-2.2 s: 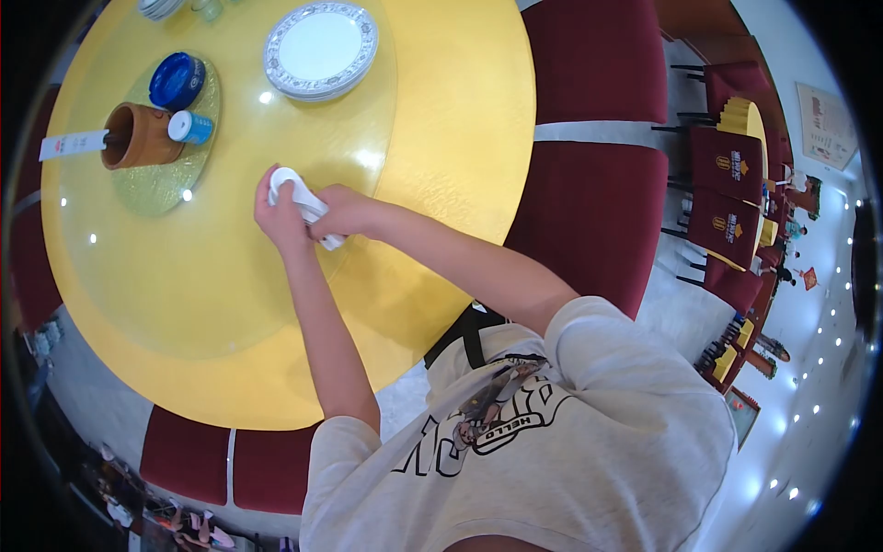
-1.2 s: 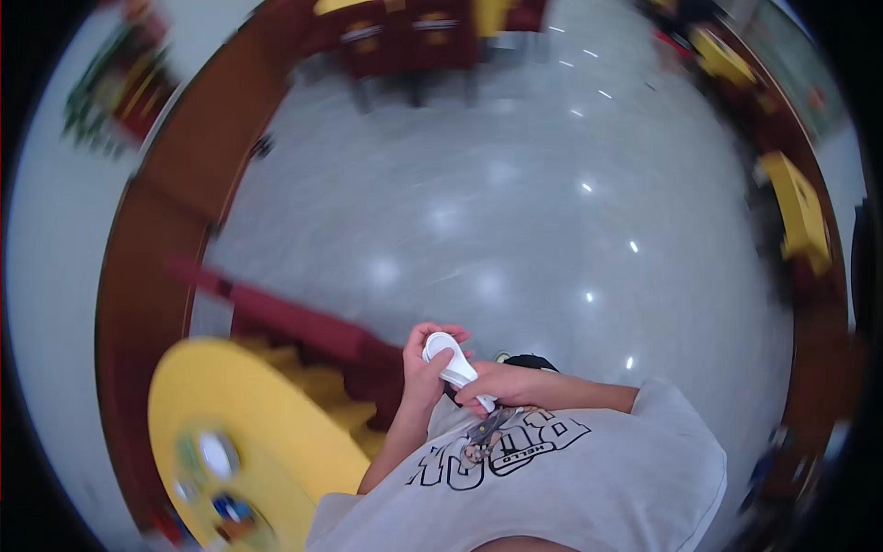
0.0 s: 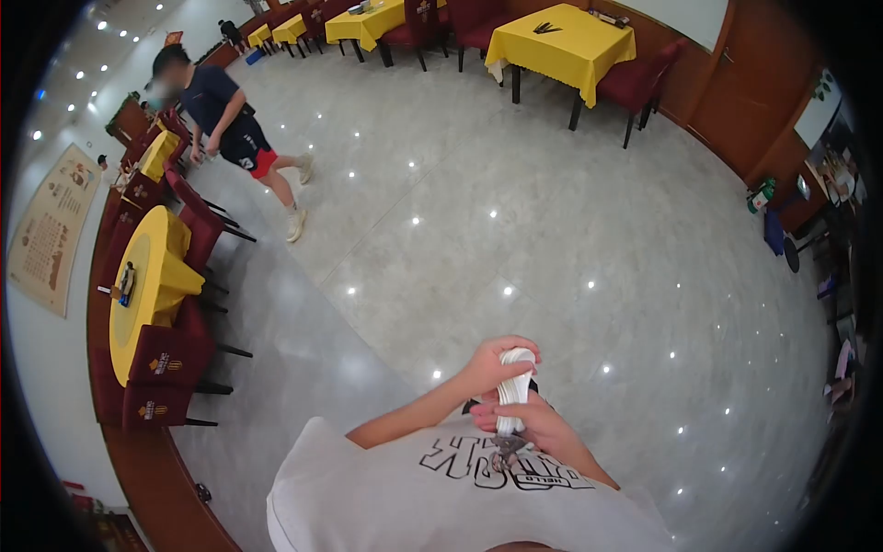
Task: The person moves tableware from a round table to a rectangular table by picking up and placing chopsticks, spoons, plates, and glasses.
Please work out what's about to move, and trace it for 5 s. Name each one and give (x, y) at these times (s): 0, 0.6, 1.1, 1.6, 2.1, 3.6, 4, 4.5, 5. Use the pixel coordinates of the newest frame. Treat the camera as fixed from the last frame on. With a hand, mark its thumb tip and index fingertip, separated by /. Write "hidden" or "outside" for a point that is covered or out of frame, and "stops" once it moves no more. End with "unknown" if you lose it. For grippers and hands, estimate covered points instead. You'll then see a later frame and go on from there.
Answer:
stack of white ceramic spoons: (513, 386) (569, 145) (607, 60) (577, 31) (558, 29) (561, 24) (555, 20) stops
bundle of black chopsticks: (546, 29) (546, 29) (546, 29) (546, 29) (546, 29) (539, 16) stops
left hand: (528, 366)/(535, 356) (556, 168)/(561, 161) (607, 80)/(613, 79) (572, 45)/(573, 43) (555, 38)/(554, 41) (539, 31)/(535, 25) (524, 27)/(523, 22) (554, 26)/(549, 25) (552, 28)/(547, 27)
right hand: (494, 413)/(487, 403) (563, 197)/(562, 196) (600, 95)/(602, 95) (577, 57)/(577, 58) (560, 50)/(558, 52) (560, 36)/(565, 38) (556, 33)/(561, 33) (550, 32)/(558, 30) (549, 32)/(556, 29)

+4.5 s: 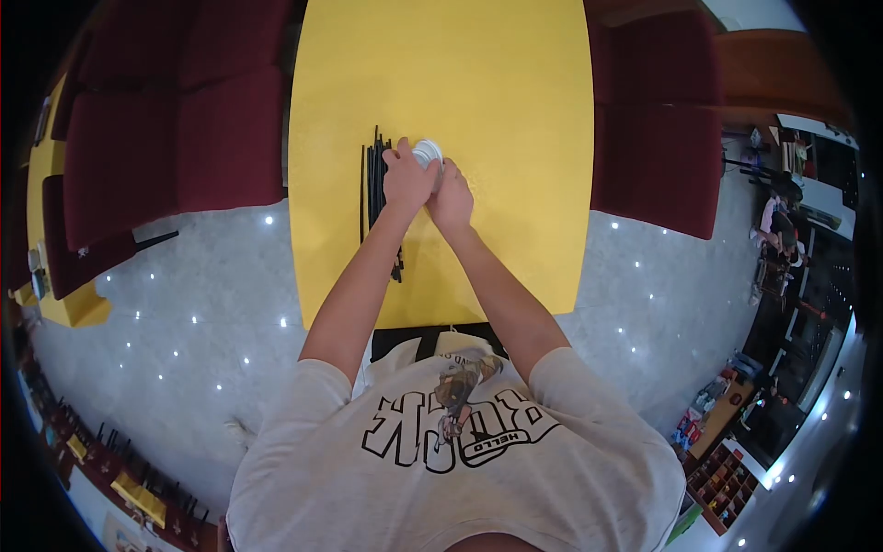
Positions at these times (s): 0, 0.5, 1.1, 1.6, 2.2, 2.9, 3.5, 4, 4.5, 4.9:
stack of white ceramic spoons: (429, 157) (428, 165) (435, 175) (474, 214) hidden hidden hidden hidden hidden hidden
bundle of black chopsticks: (378, 197) (378, 197) (390, 198) (427, 254) hidden hidden hidden hidden hidden hidden
left hand: (434, 163)/(402, 138) (431, 173)/(402, 149) (401, 192)/(381, 175) (482, 282)/(483, 273) (591, 448)/(591, 447) (588, 495)/(585, 494) (604, 502)/(603, 501) (594, 518)/(593, 518) (587, 524)/(586, 524) (596, 513)/(596, 513)
right hand: (429, 188)/(448, 162) (427, 197)/(444, 165) (432, 205)/(465, 170) (531, 317)/(530, 316) (596, 463)/(597, 461) (581, 502)/(581, 501) (591, 522)/(591, 521) (585, 520)/(585, 519) (578, 528)/(578, 528) (591, 525)/(591, 525)

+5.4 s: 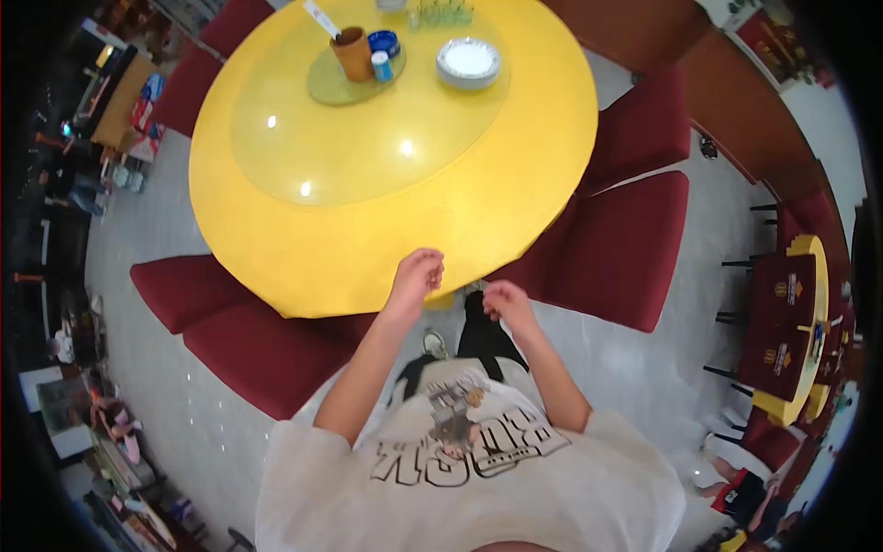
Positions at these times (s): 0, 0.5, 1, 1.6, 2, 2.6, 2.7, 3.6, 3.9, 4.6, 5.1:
stack of white plates with patterned rims: (468, 62) (468, 62) (469, 79) (467, 96) (464, 105) (445, 134) (443, 137) (408, 163) (404, 165) (447, 175) (421, 194)
left hand: (434, 262)/(439, 261) (450, 116)/(433, 117) (452, 87)/(439, 98) (446, 106)/(445, 112) (442, 118)/(440, 124) (421, 145)/(418, 150) (418, 149)/(416, 153) (385, 175)/(388, 177) (386, 175)/(385, 180) (431, 188)/(428, 193) (405, 208)/(403, 210)
right hand: (484, 302)/(482, 296) (516, 104)/(519, 105) (482, 70)/(487, 72) (483, 88)/(487, 87) (479, 98)/(482, 98) (465, 127)/(471, 123) (463, 130)/(469, 126) (428, 152)/(440, 144) (424, 154)/(429, 150) (464, 164)/(477, 153) (435, 180)/(448, 166)

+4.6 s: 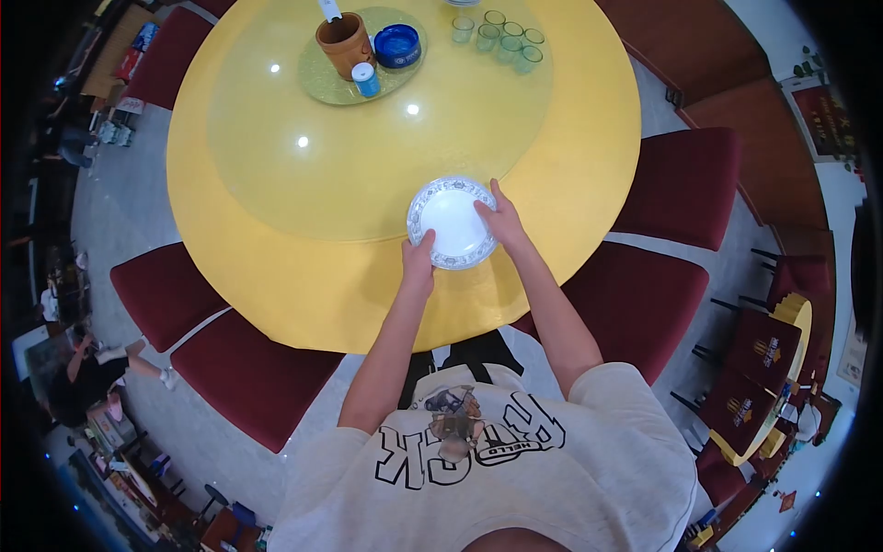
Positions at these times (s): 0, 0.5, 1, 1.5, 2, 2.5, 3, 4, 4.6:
stack of white plates with patterned rims: (453, 222) (421, 239) (387, 249) (356, 258) (331, 289) (380, 389) (400, 535) outside outside
left hand: (432, 231)/(427, 229) (400, 251)/(397, 247) (367, 264)/(363, 260) (335, 275)/(334, 266) (304, 305)/(305, 292) (363, 407)/(355, 389) (406, 548)/(394, 538) outside outside
right hand: (474, 204)/(491, 185) (438, 216)/(455, 194) (400, 224)/(417, 199) (363, 232)/(380, 207) (342, 265)/(350, 243) (385, 380)/(377, 345) (390, 540)/(367, 523) outside outside

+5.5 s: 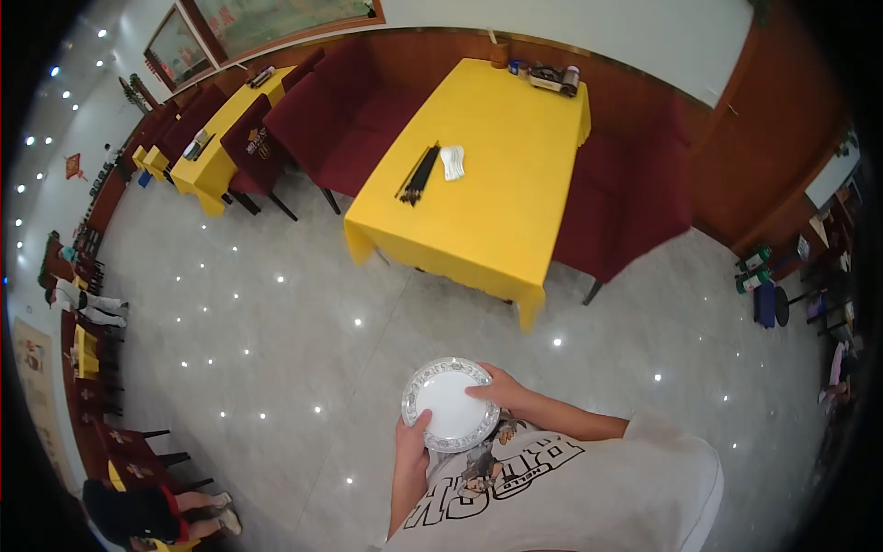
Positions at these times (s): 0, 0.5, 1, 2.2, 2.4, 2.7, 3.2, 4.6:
stack of white plates with patterned rims: (450, 404) (467, 237) (505, 163) (505, 155) (505, 155) (505, 155) (505, 155) hidden
left hand: (426, 411)/(419, 399) (451, 232)/(450, 231) (494, 158)/(493, 160) (471, 137)/(467, 138) (405, 175)/(400, 185) (370, 244)/(358, 252) (473, 425)/(473, 428) outside
right hand: (464, 390)/(461, 367) (485, 230)/(490, 231) (518, 157)/(523, 157) (527, 156)/(543, 153) (513, 183)/(518, 184) (432, 243)/(432, 257) (445, 458)/(435, 469) outside

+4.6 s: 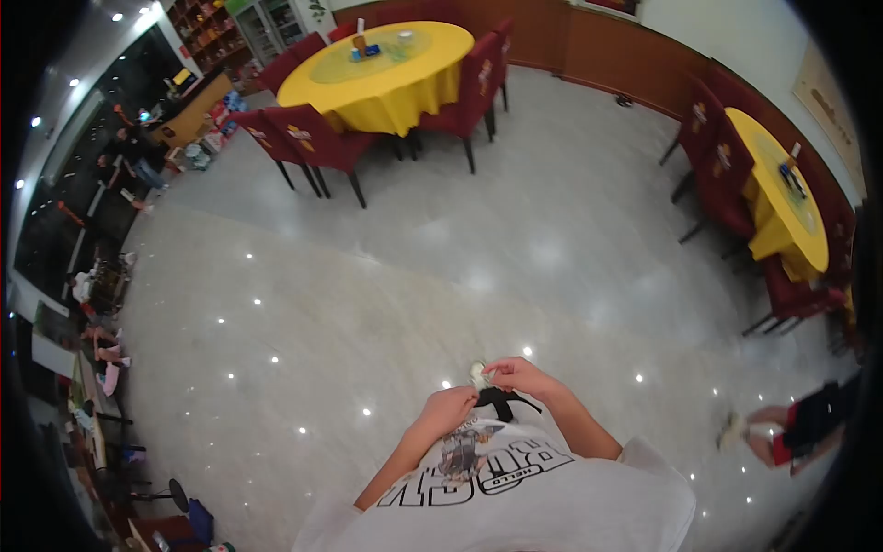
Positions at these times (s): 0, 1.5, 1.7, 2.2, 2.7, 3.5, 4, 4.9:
pair of green drinking glasses: hidden (403, 53) (403, 53) (403, 53) (403, 53) (406, 67) stops
left hand: (478, 403)/(473, 400) (393, 85)/(392, 93) (394, 80)/(393, 88) (396, 55)/(396, 57) (393, 52)/(393, 51) (396, 62)/(395, 62) stops
right hand: (494, 385)/(488, 381) (390, 85)/(400, 86) (392, 81)/(400, 86) (406, 62)/(410, 67) (405, 44)/(404, 43) (404, 57)/(403, 57) stops

